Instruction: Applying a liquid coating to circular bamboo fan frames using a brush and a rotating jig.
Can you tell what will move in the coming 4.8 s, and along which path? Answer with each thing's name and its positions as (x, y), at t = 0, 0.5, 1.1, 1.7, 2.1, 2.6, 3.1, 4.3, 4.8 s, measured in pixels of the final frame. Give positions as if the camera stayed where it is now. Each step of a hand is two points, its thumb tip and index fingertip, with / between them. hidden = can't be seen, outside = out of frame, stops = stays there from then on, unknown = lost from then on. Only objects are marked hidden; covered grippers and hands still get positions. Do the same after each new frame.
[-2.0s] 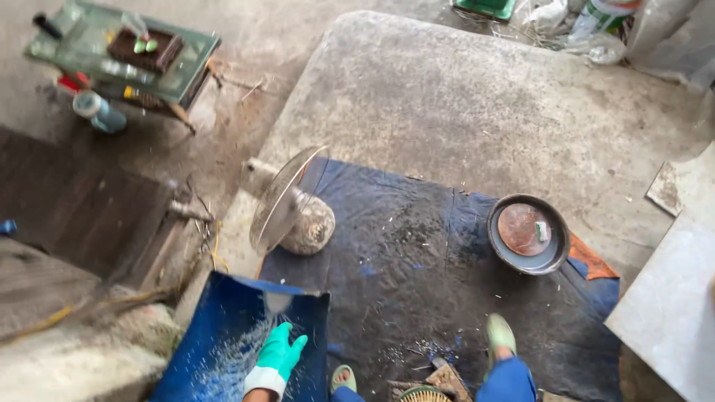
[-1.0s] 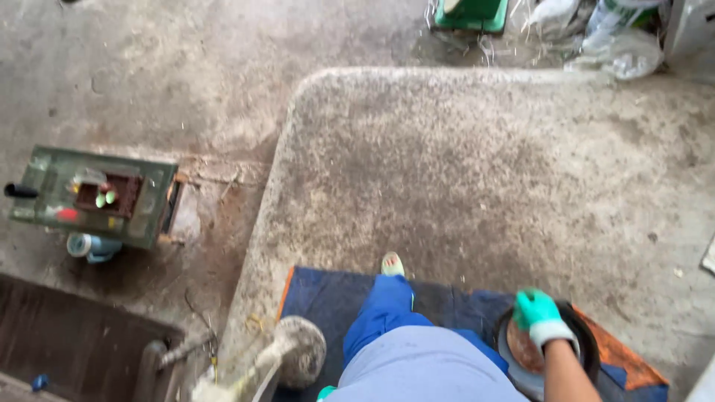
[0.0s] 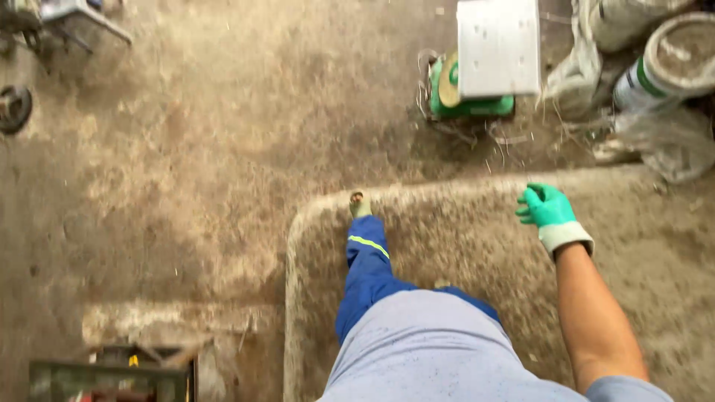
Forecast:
left hand: (340, 354)/(339, 358) (210, 85)/(205, 86) (318, 32)/(313, 39) outside outside outside outside outside outside
right hand: (526, 192)/(525, 185) (437, 197)/(439, 200) outside outside outside outside outside outside unknown

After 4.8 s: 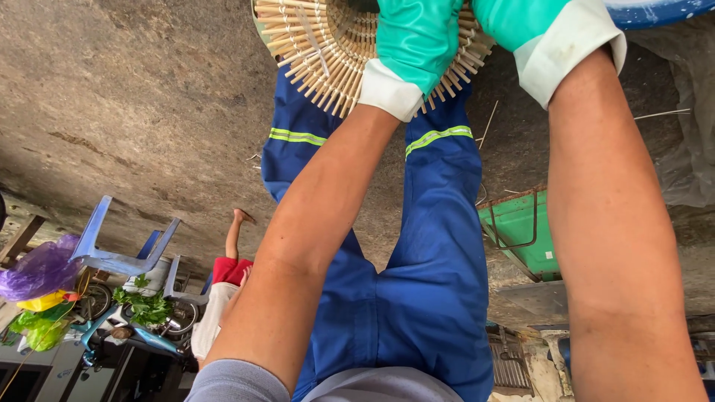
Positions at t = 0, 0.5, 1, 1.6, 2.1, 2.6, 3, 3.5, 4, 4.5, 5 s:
round bamboo spoke frame: (374, 17) (374, 17) (374, 17) (374, 17) (374, 17) (374, 17) (374, 17) (374, 17) outside (369, 2) (367, 6)
white plastic tie string: hidden hidden (491, 0) (503, 17) (502, 29) (406, 80) (345, 112) (258, 158) (119, 176) (177, 54) (177, 54)

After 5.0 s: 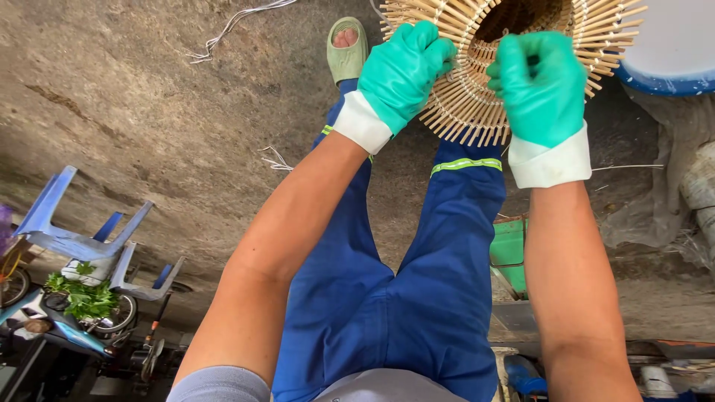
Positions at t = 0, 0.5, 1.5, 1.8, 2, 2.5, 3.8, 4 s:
round bamboo spoke frame: (516, 33) (513, 38) (513, 50) (464, 82) (449, 99) (458, 122) (521, 44) (527, 49)
white plastic tie string: (460, 56) (421, 52) (271, 115) (195, 186) (199, 238) (319, 213) (325, 182) (325, 182)
left hand: (446, 65)/(447, 51) (417, 69)/(406, 64) (174, 184)/(184, 187) (135, 342)/(138, 344) (244, 349)/(244, 349) (374, 325)/(365, 319) (562, 136)/(552, 85) (569, 140)/(558, 93)
right hand: (512, 43)/(513, 55) (443, 108)/(474, 55) (453, 119)/(479, 81) (445, 114)/(462, 88) (449, 119)/(463, 84) (531, 193)/(538, 171) outside outside

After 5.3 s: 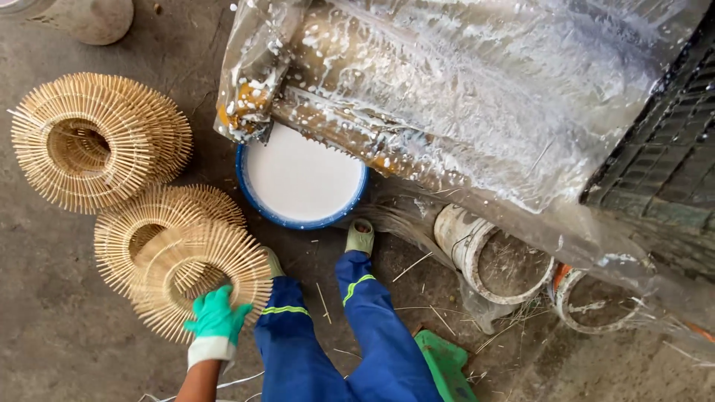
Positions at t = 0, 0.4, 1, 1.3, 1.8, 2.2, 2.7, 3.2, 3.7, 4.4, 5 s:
round bamboo spoke frame: (201, 283) (269, 214) (287, 171) (283, 173) (283, 173) (282, 176) (263, 186) (274, 186) (311, 180) (283, 173) (293, 180)
round bamboo spoke frames: (151, 240) (151, 240) (151, 240) (151, 240) (151, 240) (150, 249) (146, 279) (164, 255) (264, 172) hidden hidden
bunch of round bamboo spoke frames: hidden hidden hidden hidden hidden hidden (155, 234) (155, 234) (155, 234) (159, 242) (167, 251)
flat wooden stick: hidden hidden hidden (360, 230) (309, 189) (299, 194) (293, 202) (309, 198) (350, 201) (312, 183) (309, 191)
left hand: (250, 310)/(229, 289) (301, 252)/(288, 232) (299, 197)/(298, 187) (273, 232)/(262, 212) (193, 283)/(170, 263) (191, 283)/(172, 258) (189, 317)/(177, 299) (204, 298)/(191, 279) (266, 206)/(266, 201) (202, 270)/(169, 252) (208, 279)/(183, 258)
right hand: (655, 232)/(665, 218) (657, 255)/(659, 239) (466, 308)/(464, 292) (382, 268)/(383, 258) (332, 205)/(336, 205) (312, 197)/(323, 203) (311, 205)/(320, 214) (335, 207)/(342, 217) (376, 213)/(382, 222) (323, 189)/(334, 190) (320, 193)/(332, 197)

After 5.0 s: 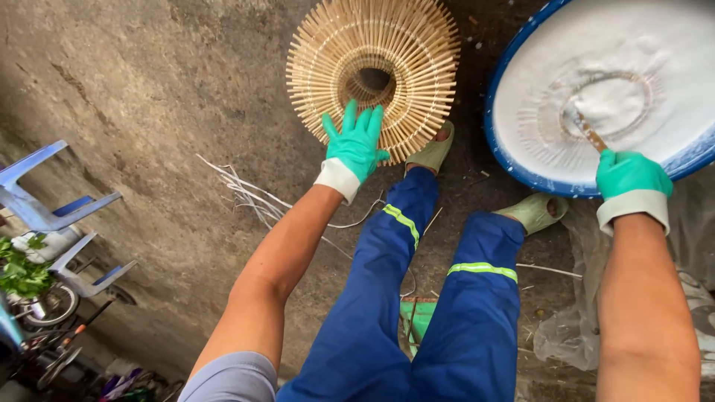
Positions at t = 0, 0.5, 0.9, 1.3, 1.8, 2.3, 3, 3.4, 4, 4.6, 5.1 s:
round bamboo spoke frame: (603, 106) (586, 102) (613, 127) (668, 180) (629, 116) (609, 109) (603, 110) (592, 110) (610, 112) (672, 192) (684, 182)
round bamboo spoke frames: hidden hidden (588, 101) (635, 139) hidden hidden hidden hidden hidden hidden hidden
bunch of round bamboo spoke frames: (369, 84) (370, 124) (413, 108) (575, 68) (622, 58) (600, 56) hidden hidden (563, 94) (650, 129) (643, 130)
bunch of round bamboo spoke frames: hidden (417, 78) (417, 78) (417, 78) (417, 78) (374, 91) (373, 97) (373, 103) (372, 118) (524, 73) (599, 67)
flat wooden stick: (589, 132) (586, 144) (617, 173) (650, 225) (620, 142) (610, 130) (592, 134) (574, 128) (585, 144) (661, 221) (652, 211)
left hand: (387, 157)/(377, 106) (373, 203)/(371, 159) (397, 193)/(408, 162) (535, 125)/(549, 89) (409, 163)/(411, 122) (388, 157)/(377, 113) (385, 158)/(384, 123) (388, 164)/(384, 128) (389, 175)/(383, 145) (483, 168)/(487, 140) (508, 142)/(523, 116)
right hand: (608, 152)/(613, 167) (608, 172)/(598, 187) (643, 206)/(628, 219) (672, 262)/(656, 270) (641, 178)/(628, 193) (634, 157)/(642, 175) (609, 155)/(613, 172) (588, 149)/(590, 166) (601, 158)/(586, 175) (676, 228)/(653, 240) (671, 231)/(651, 243)

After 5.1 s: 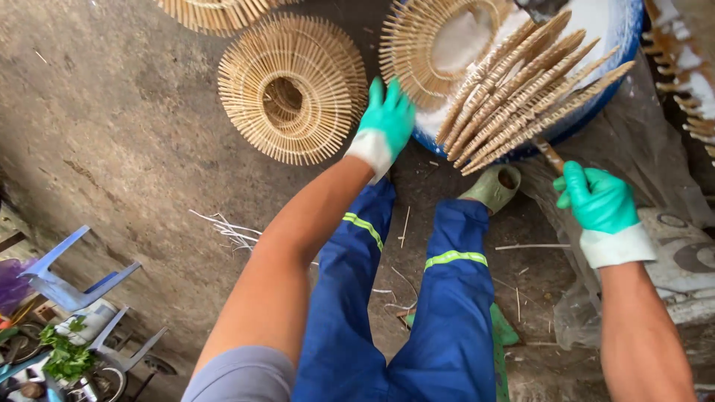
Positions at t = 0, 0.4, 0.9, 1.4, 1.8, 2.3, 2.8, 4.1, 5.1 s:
round bamboo spoke frame: (547, 118) (499, 85) (501, 86) (506, 84) (509, 78) (500, 83) (504, 100) (526, 96) (496, 83)
bunch of round bamboo spoke frames: (449, 42) (437, 28) (441, 32) hidden hidden hidden (435, 62) hidden hidden
bunch of round bamboo spoke frames: (284, 100) (284, 100) (281, 100) (282, 98) (281, 100) (275, 134) (269, 124) (465, 22) hidden
flat wooden stick: (549, 154) (502, 101) (495, 96) (502, 86) (498, 92) (485, 104) (511, 123) (515, 102) (479, 95)
left hand: (402, 125)/(408, 100) (302, 169)/(285, 137) (319, 157)/(301, 123) (321, 155)/(298, 115) (319, 157)/(299, 118) (305, 194)/(291, 155) (281, 192)/(284, 160) (280, 220)/(284, 200) (288, 255)/(281, 236)
right hand: (568, 168)/(561, 184) (522, 115)/(531, 140) (506, 99)/(522, 122) (527, 128)/(526, 114) (506, 94)/(526, 112) (495, 109)/(497, 127) (525, 128)/(520, 146) (526, 110)/(540, 125) (485, 98)/(508, 109)

